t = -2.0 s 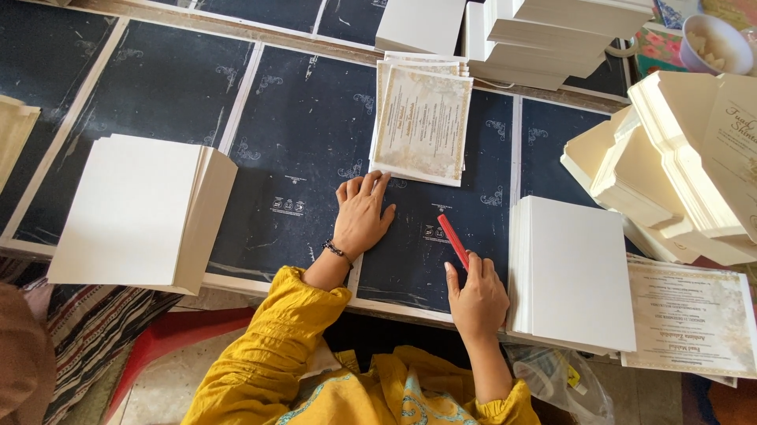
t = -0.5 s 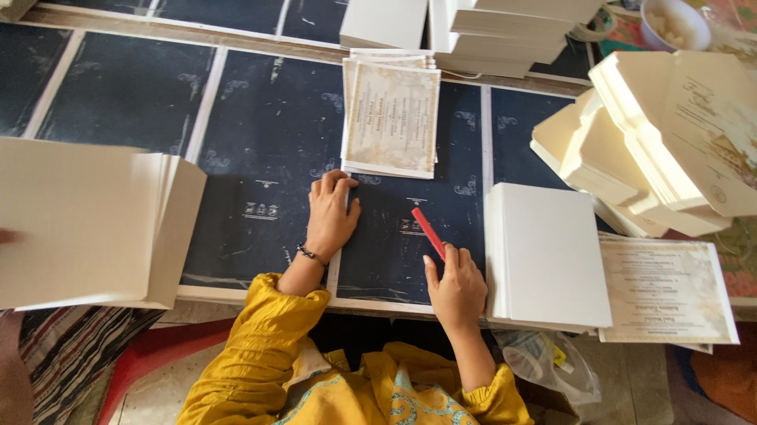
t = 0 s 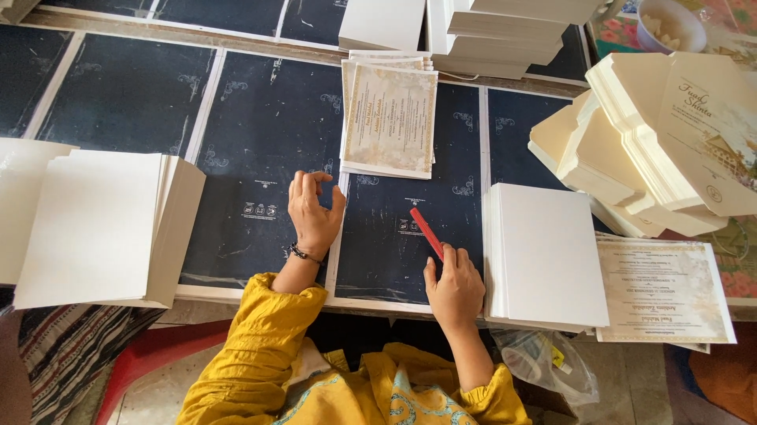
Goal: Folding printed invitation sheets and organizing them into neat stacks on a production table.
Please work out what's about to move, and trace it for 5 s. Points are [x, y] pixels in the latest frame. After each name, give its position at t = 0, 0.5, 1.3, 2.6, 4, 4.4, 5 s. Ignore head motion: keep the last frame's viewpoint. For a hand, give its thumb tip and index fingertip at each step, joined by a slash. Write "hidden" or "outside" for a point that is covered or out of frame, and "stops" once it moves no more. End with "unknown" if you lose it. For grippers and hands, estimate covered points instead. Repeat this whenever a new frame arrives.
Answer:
red folding stick: [431, 238] [431, 238] [397, 262] [463, 259] [467, 291] [454, 286] [456, 279]
printed folded invitation sheet: hidden [91, 27] [91, 27] [357, 224] [380, 211] [393, 237] [359, 250]
left hand: [335, 189]/[329, 183] [339, 193]/[336, 183] [212, 76]/[197, 49] [293, 147]/[294, 172] [383, 275]/[385, 275] [402, 289]/[400, 289] [261, 308]/[261, 306]
right hand: [430, 260]/[443, 249] [431, 260]/[444, 250] [388, 263]/[400, 247] [468, 231]/[428, 231] [442, 286]/[435, 280] [429, 286]/[427, 282] [456, 309]/[460, 297]

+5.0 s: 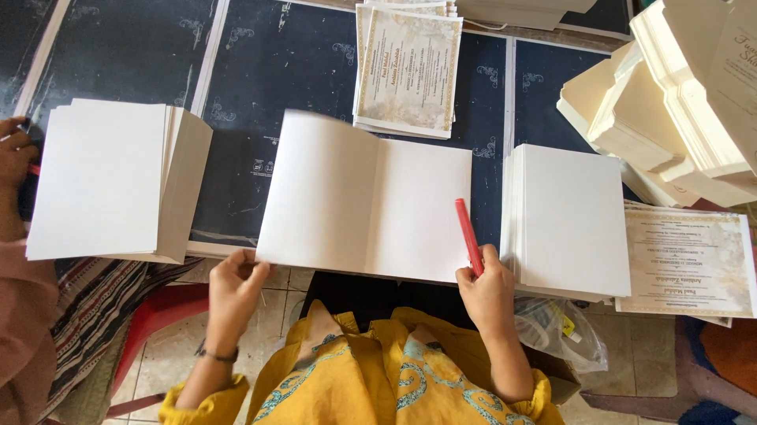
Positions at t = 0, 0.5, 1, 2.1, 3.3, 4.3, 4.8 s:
red folding stick: [471, 242] [657, 234] [669, 252] [490, 229] [477, 217] [460, 219] [442, 217]
printed folded invitation sheet: [374, 203] [371, 206] [367, 204] [366, 202] [365, 204] [355, 204] [359, 194]
blank white insert card: [574, 220] [575, 221] [590, 191] [424, 206] [419, 212] [407, 212] [406, 198]
left hand: [271, 264]/[271, 262] [299, 251]/[295, 239] [356, 245]/[363, 230] [372, 245]/[366, 226] [358, 305]/[371, 291] [307, 285]/[305, 258] [304, 294]/[302, 267]
right hand: [469, 272]/[473, 260] [598, 247]/[642, 253] [617, 243]/[640, 248] [461, 235]/[476, 222] [456, 242]/[470, 228] [442, 245]/[460, 227] [432, 236]/[446, 219]

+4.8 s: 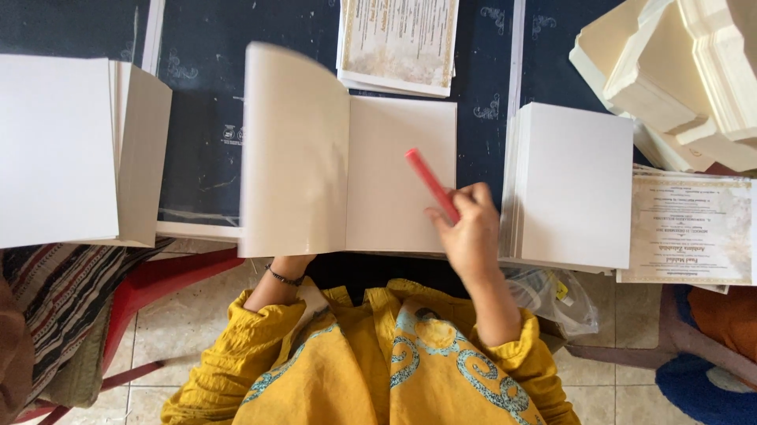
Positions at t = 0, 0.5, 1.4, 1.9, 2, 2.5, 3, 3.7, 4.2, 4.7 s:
red folding stick: [440, 195] [392, 192] [386, 191] [466, 179] [456, 187] [457, 205] [458, 199] [352, 179] [362, 209] [378, 228]
printed folded invitation sheet: [348, 171] [350, 175] [351, 172] [349, 175] [340, 171] [389, 179] [388, 180] [384, 177] stops
left hand: [293, 276]/[290, 248] [280, 218]/[271, 189] [287, 178]/[275, 144] [343, 186]/[339, 148] [360, 193]/[359, 155] [412, 225]/[401, 172] [405, 269]/[427, 219] [409, 295]/[429, 270] [401, 291]/[426, 272] [404, 288]/[426, 274]
right hand: [429, 215]/[444, 196] [373, 210]/[385, 173] [381, 207]/[388, 173] [451, 207]/[454, 191] [444, 211]/[444, 195] [435, 234]/[456, 209] [447, 218]/[457, 205] [355, 179]/[341, 163] [374, 202]/[342, 191] [389, 224]/[360, 203]

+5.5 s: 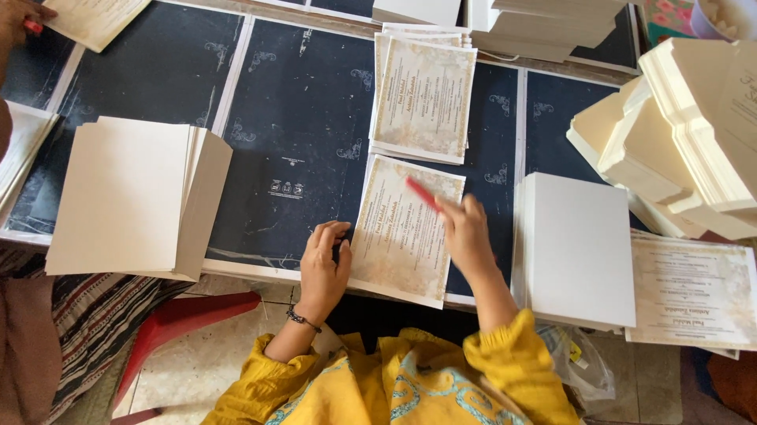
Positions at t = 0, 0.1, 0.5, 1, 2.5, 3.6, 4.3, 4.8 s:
red folding stick: [439, 208] [433, 201] [439, 259] [462, 248] [466, 231] stops
printed folded invitation sheet: [406, 230] [408, 230] [409, 230] [413, 233] [425, 96] stops
left hand: [345, 244]/[350, 229] [345, 244]/[348, 227] [356, 245]/[355, 225] [376, 263]/[362, 227] [402, 155]/[380, 104] [395, 243]/[374, 181] [386, 218]/[366, 176] [355, 164]/[353, 153]
right hand: [443, 222]/[433, 207] [433, 214]/[422, 199] [444, 270]/[428, 252] [456, 249]/[462, 234] [454, 240]/[474, 238] stops

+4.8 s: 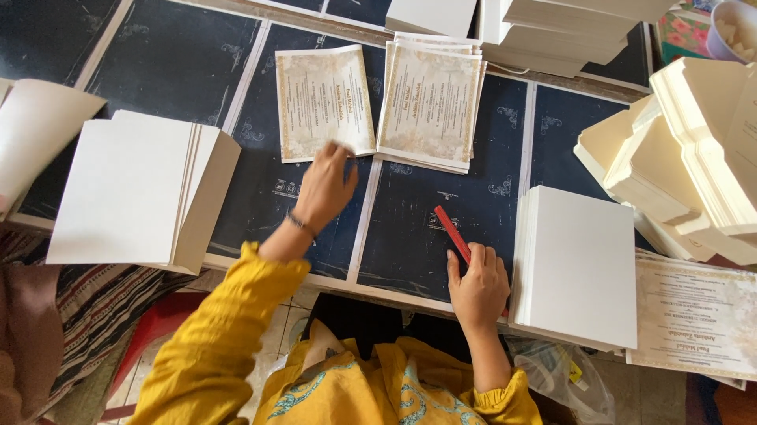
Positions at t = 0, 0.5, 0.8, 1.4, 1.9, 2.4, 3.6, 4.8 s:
red folding stick: [460, 243] [464, 248] [467, 248] [486, 291] [482, 298] [479, 282] [681, 290] [487, 275]
printed folded invitation sheet: [324, 103] [325, 103] [346, 70] [422, 250] [419, 261] [419, 269] [369, 259] [361, 244]
blank white insert card: [584, 266] [584, 266] [584, 266] [584, 266] [584, 266] [584, 266] [600, 269] [428, 246]
left hand: [356, 171]/[355, 159] [359, 104]/[361, 74] [321, 81]/[319, 85] [400, 270]/[411, 258] [448, 298]/[435, 293] [399, 279]/[397, 273] [296, 255]/[292, 246] [367, 290]/[371, 263]
right hand: [451, 254]/[469, 250] [454, 251]/[470, 249] [463, 250]/[473, 254] [468, 274]/[456, 273] [449, 288]/[445, 282] [454, 303]/[453, 294] [620, 293]/[670, 316] [461, 279]/[480, 273]

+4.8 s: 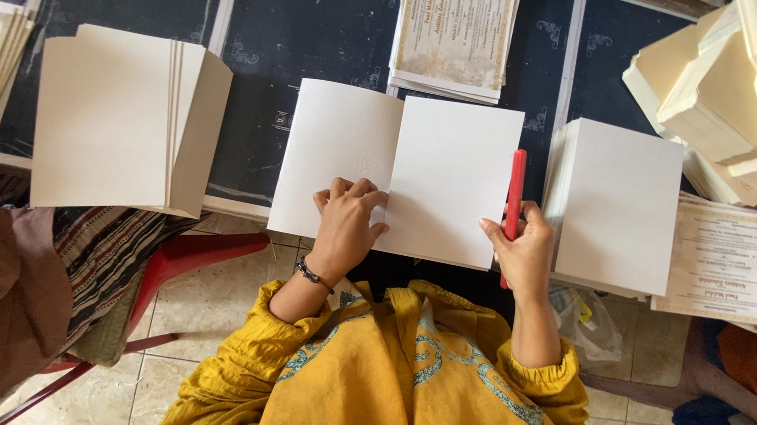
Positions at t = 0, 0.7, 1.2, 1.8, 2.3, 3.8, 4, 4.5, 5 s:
red folding stick: [512, 216] [503, 201] [506, 199] [495, 196] [493, 213] [432, 125] [408, 238] [430, 234] [458, 198]
printed folded invitation sheet: [390, 175] [392, 174] [392, 176] [380, 174] [432, 178] [431, 186] [435, 187] stops
left hand: [380, 231]/[385, 202] [381, 231]/[387, 203] [406, 280]/[415, 260] [369, 202]/[376, 157] [446, 225]/[437, 166] [449, 306]/[472, 271] [442, 309]/[458, 292] [434, 295]/[447, 277] [423, 276]/[429, 263]
right hand: [483, 220]/[504, 213] [475, 222]/[496, 216] [478, 224]/[502, 205] [466, 221]/[491, 206] [467, 244]/[490, 223] [431, 140]/[415, 114] [399, 226]/[379, 207] [420, 225]/[402, 200] [460, 187]/[436, 165]

